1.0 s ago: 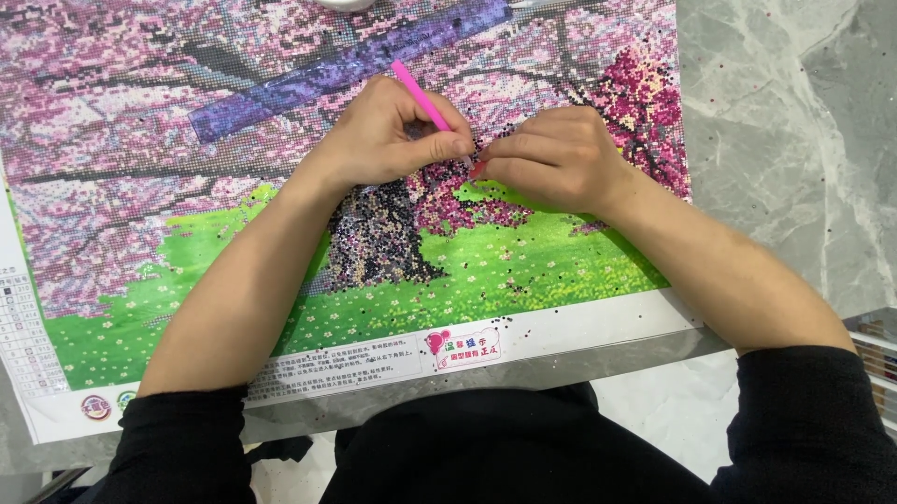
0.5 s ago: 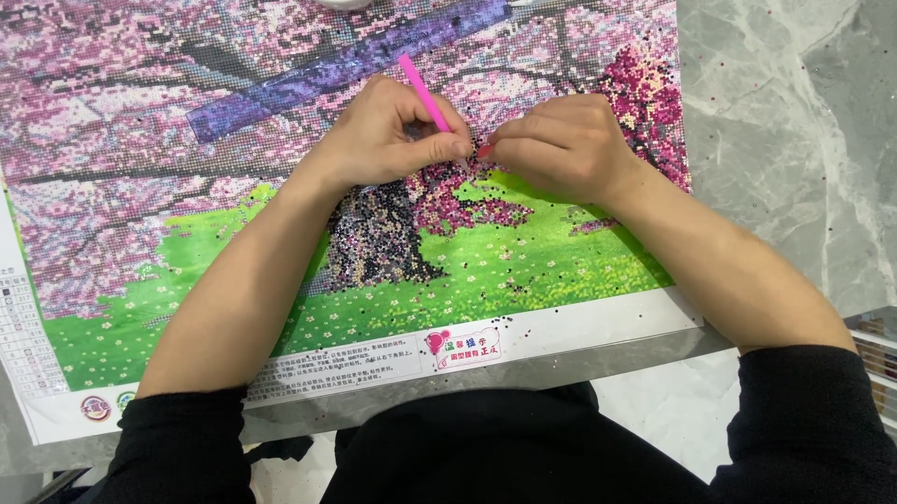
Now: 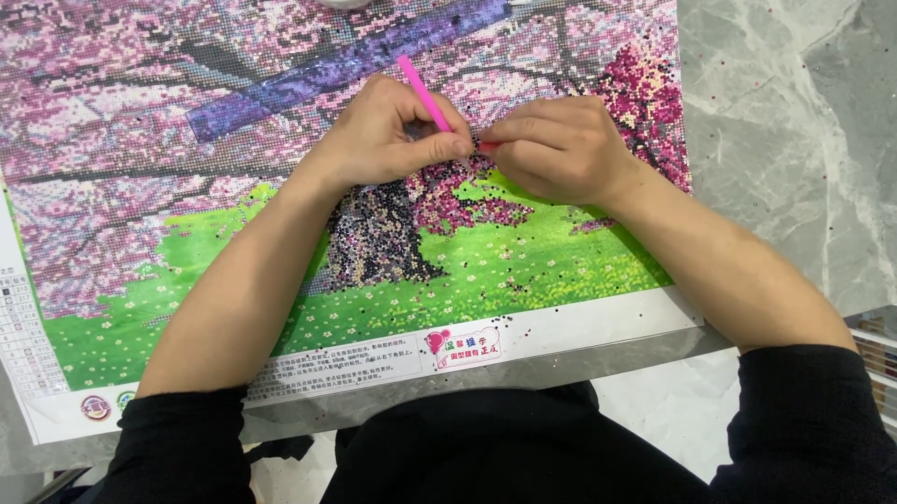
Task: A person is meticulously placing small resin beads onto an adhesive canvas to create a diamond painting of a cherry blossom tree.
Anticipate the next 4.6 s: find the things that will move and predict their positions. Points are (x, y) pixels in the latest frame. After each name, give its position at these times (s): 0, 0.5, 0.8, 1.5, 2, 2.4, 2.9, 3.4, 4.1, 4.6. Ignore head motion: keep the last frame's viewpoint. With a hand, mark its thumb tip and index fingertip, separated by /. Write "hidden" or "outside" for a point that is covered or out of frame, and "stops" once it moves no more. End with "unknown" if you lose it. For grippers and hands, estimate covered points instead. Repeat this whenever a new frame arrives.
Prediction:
pink diamond painting pen: (430, 106) (432, 108) (433, 109) (436, 103) (440, 115) (440, 115) (433, 112) (434, 105) (465, 135) (475, 140)
small red wax piece: (488, 147) (483, 150) (483, 151) (488, 139) (489, 150) (490, 140) (493, 142) (494, 129) (499, 118) (502, 111)
left hand: (471, 150)/(473, 148) (472, 150)/(473, 148) (473, 150)/(473, 148) (472, 147)/(473, 151) (478, 154)/(476, 155) (479, 150)/(474, 153) (477, 145)/(479, 146) (474, 138)/(481, 136) (491, 155)/(498, 150) (498, 161)/(497, 154)
right hand: (480, 150)/(501, 159) (481, 154)/(494, 158) (481, 155)/(495, 159) (490, 136)/(495, 151) (499, 142)/(499, 160) (500, 139)/(501, 151) (494, 146)/(498, 156) (498, 131)/(502, 142) (503, 117)/(506, 128) (502, 117)/(506, 117)

